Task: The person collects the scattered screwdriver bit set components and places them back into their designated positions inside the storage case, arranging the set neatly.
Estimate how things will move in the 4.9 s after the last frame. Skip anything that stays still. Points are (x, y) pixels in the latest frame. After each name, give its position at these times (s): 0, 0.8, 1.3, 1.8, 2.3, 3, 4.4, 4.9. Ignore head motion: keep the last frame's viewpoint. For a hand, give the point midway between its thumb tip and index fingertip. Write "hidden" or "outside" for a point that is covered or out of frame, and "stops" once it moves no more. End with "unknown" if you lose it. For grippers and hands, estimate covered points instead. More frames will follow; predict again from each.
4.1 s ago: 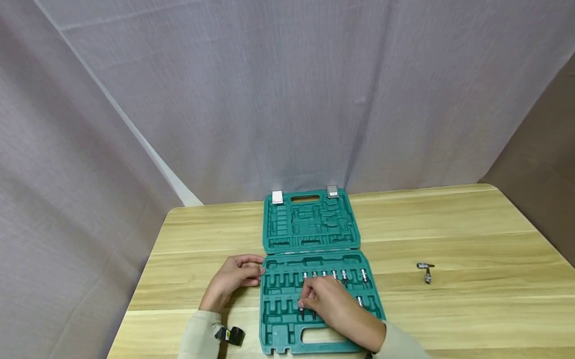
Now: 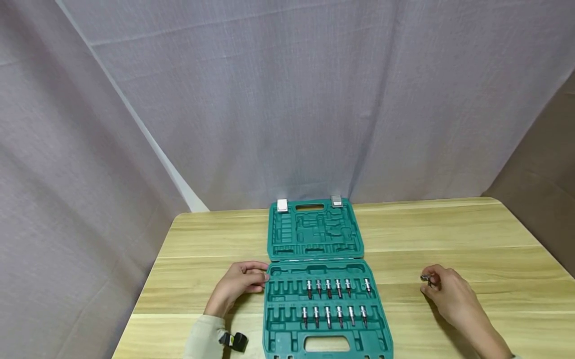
chrome socket bit with dark tip: hidden (422, 288) (401, 276) (381, 275) (363, 271) (333, 273) (304, 283) (300, 287)
right hand: (430, 279) (435, 290) (408, 273) (388, 272) (367, 269) (338, 268) (312, 276) (308, 283)

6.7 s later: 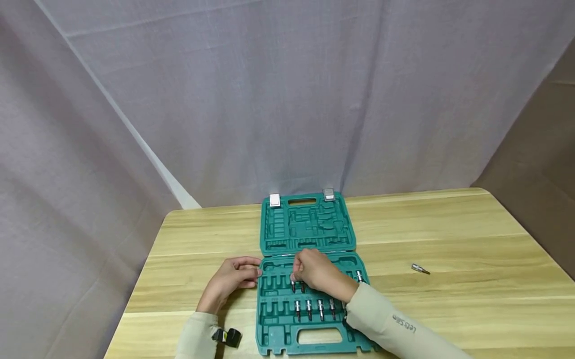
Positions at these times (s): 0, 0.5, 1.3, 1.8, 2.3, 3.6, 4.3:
chrome socket bit with dark tip: (420, 268) (420, 268) (420, 268) (417, 268) (415, 267) (393, 274) (382, 279)
right hand: (303, 275) (303, 270) (353, 253) (399, 253) (416, 264) (399, 268) (386, 269)

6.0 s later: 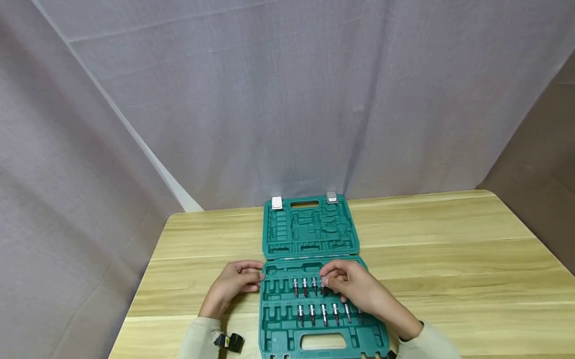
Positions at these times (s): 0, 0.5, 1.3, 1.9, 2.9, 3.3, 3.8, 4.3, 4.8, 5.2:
chrome socket bit with dark tip: (323, 284) (308, 286) (291, 286) (284, 287) stops
right hand: (329, 276) (314, 280) (298, 281) stops

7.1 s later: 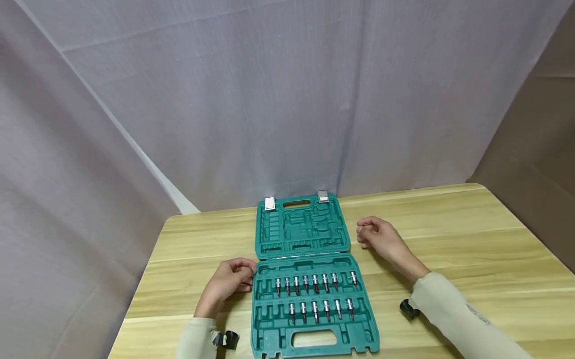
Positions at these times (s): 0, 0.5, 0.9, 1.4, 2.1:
left hand: (265, 267) (266, 251) (263, 232) (267, 231) (270, 233)
right hand: (366, 226) (363, 221) (353, 221) stops

